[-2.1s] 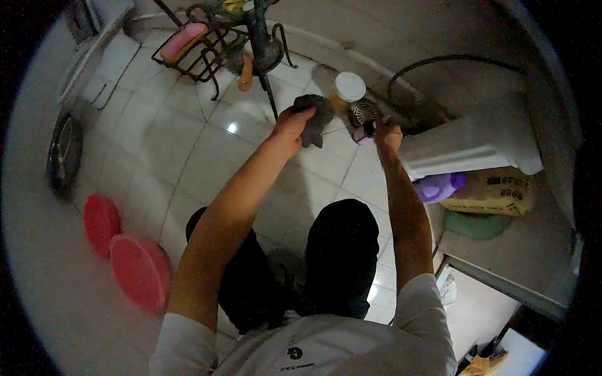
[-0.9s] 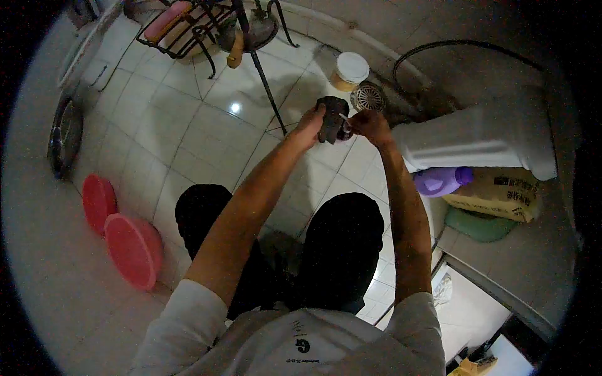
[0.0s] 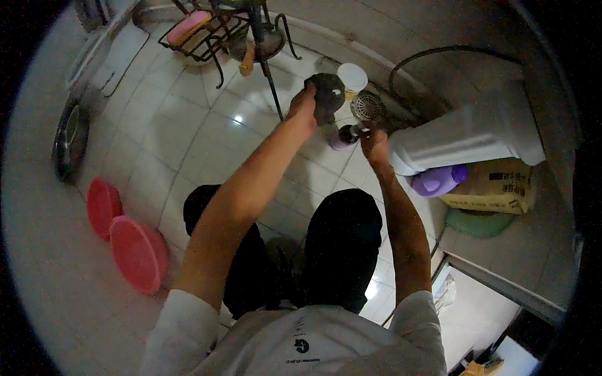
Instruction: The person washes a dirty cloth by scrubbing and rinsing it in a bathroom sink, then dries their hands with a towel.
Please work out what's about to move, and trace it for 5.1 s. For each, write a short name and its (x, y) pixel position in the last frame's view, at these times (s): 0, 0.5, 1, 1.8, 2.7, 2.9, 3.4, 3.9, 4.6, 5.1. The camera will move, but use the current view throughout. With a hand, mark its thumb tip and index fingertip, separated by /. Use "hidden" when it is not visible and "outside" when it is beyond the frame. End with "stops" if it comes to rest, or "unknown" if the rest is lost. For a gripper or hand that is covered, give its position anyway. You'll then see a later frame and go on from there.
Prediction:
dark gray cloth: (326, 96) (329, 90) (317, 40) hidden hidden hidden hidden hidden hidden hidden
small purple pump bottle: (344, 136) (356, 117) (356, 117) hidden hidden hidden hidden hidden hidden hidden
left hand: (311, 84)/(323, 86) (306, 74)/(321, 78) (238, 1)/(295, 13) unknown
right hand: (360, 129)/(361, 122) (366, 113)/(368, 102) (390, 29)/(340, 36) unknown

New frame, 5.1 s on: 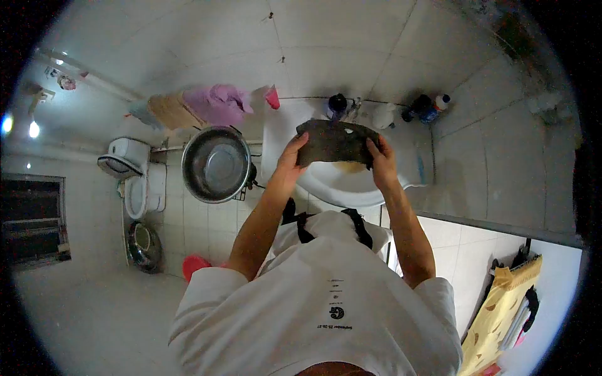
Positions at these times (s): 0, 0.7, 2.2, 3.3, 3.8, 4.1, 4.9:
dark gray cloth: (337, 144) (341, 142) (344, 145) (339, 145) (335, 145) (333, 161) (326, 152)
left hand: (303, 133)/(313, 128) (303, 131)/(315, 129) (322, 136)/(338, 134) (326, 132)/(345, 129) (324, 141)/(343, 138) (316, 151)/(333, 148) (312, 144)/(323, 143)
right hand: (368, 141)/(365, 135) (371, 134)/(365, 130) (365, 122)/(361, 123) (347, 126)/(349, 127) (329, 152)/(336, 150) (345, 143)/(345, 144) (365, 151)/(364, 152)

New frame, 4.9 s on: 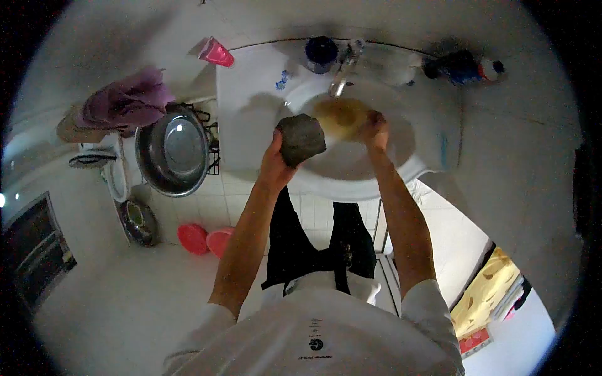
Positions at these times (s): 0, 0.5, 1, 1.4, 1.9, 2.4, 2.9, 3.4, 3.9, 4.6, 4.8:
dark gray cloth: (301, 138) (315, 130) (349, 150) (344, 139) (328, 142) (351, 144) (333, 156) (349, 167) (359, 154) (350, 148) (346, 171)
left hand: (277, 129)/(297, 121) (298, 120)/(316, 114) (317, 134)/(336, 133) (334, 135)/(353, 131) (329, 132)/(350, 125) (310, 129)/(334, 123) (309, 127)/(335, 123) (334, 136)/(368, 129) (317, 140)/(349, 133) (329, 151)/(366, 140) (336, 154)/(364, 142)
right hand: (367, 116)/(366, 115) (348, 121)/(335, 115) (389, 128)/(373, 124) (348, 115)/(354, 122) (325, 138)/(336, 129) (395, 126)/(379, 126) (351, 147)/(360, 133) (350, 141)/(363, 133) (406, 118)/(402, 111) (329, 173)/(341, 157) (351, 127)/(363, 128)

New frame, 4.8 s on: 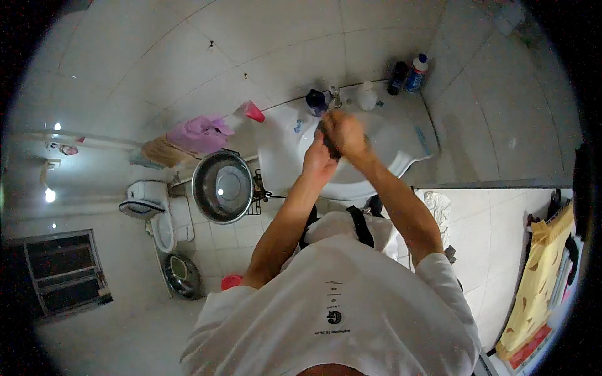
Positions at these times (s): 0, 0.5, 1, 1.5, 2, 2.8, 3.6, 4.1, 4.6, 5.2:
left hand: (319, 129)/(332, 123) (312, 130)/(328, 126) (297, 128)/(317, 124) (322, 130)/(327, 123) (320, 133)/(328, 130) (291, 127)/(310, 123) (313, 130)/(330, 124) (308, 132)/(327, 130) (312, 134)/(324, 132) (324, 146)/(327, 133)
right hand: (324, 118)/(332, 119) (323, 108)/(330, 115) (367, 101)/(354, 108) (339, 117)/(342, 126) (347, 103)/(340, 112) (348, 110)/(341, 117) (320, 127)/(327, 122) (328, 116)/(334, 118) (351, 110)/(343, 116) (333, 130)/(337, 124)

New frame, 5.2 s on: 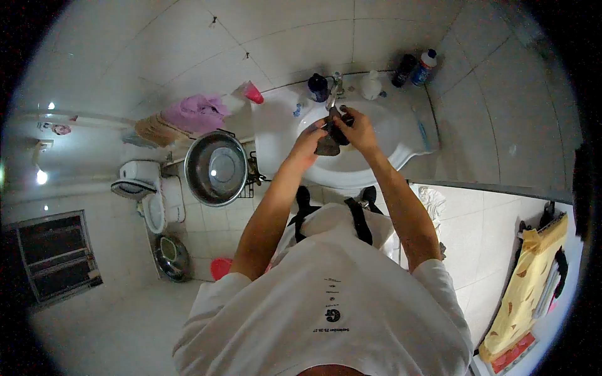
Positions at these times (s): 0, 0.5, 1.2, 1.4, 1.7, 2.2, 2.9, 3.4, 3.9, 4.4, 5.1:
dark gray cloth: (334, 133) (336, 139) (333, 145) (331, 142) (330, 139) (323, 132) (328, 132) (330, 134) (336, 134) stops
left hand: (325, 132)/(329, 119) (326, 145)/(326, 140) (323, 134)/(334, 130) (316, 134)/(328, 131) (319, 130)/(329, 134) (317, 124)/(321, 126) (322, 124)/(323, 125) (322, 125)/(321, 127) (326, 125)/(329, 127) (326, 126)/(331, 126) (329, 126)/(337, 125)
right hand: (336, 116)/(340, 111) (347, 123)/(343, 122) (330, 130)/(335, 133) (316, 133)/(323, 136) (336, 119)/(336, 125) (352, 121)/(355, 121) (365, 130)/(366, 130) (360, 128)/(364, 128) (355, 127)/(345, 129) (351, 124)/(346, 130) (339, 122)/(342, 127)

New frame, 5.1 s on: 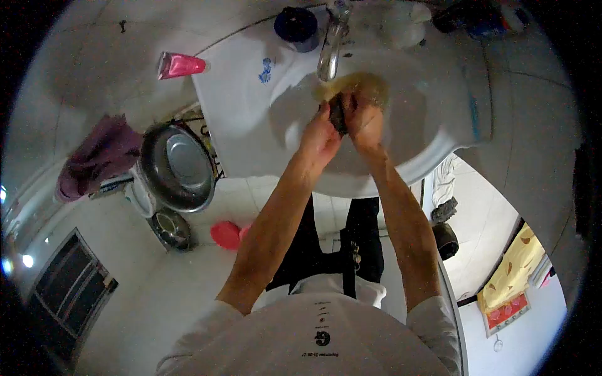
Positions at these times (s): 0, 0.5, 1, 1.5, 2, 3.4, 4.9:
dark gray cloth: (338, 113) (336, 121) (349, 116) (335, 115) (338, 114) (340, 121) (351, 125)
left hand: (324, 100)/(340, 96) (324, 111)/(339, 108) (319, 108)/(340, 106) (320, 105)/(330, 105) (306, 96)/(317, 103) (325, 102)/(340, 99) (315, 98)/(344, 97)
right hand: (344, 96)/(349, 101) (333, 103)/(339, 105) (373, 89)/(366, 90) (341, 106)/(350, 90) (362, 96)/(355, 92) (351, 94)/(351, 95) (384, 95)/(364, 98)

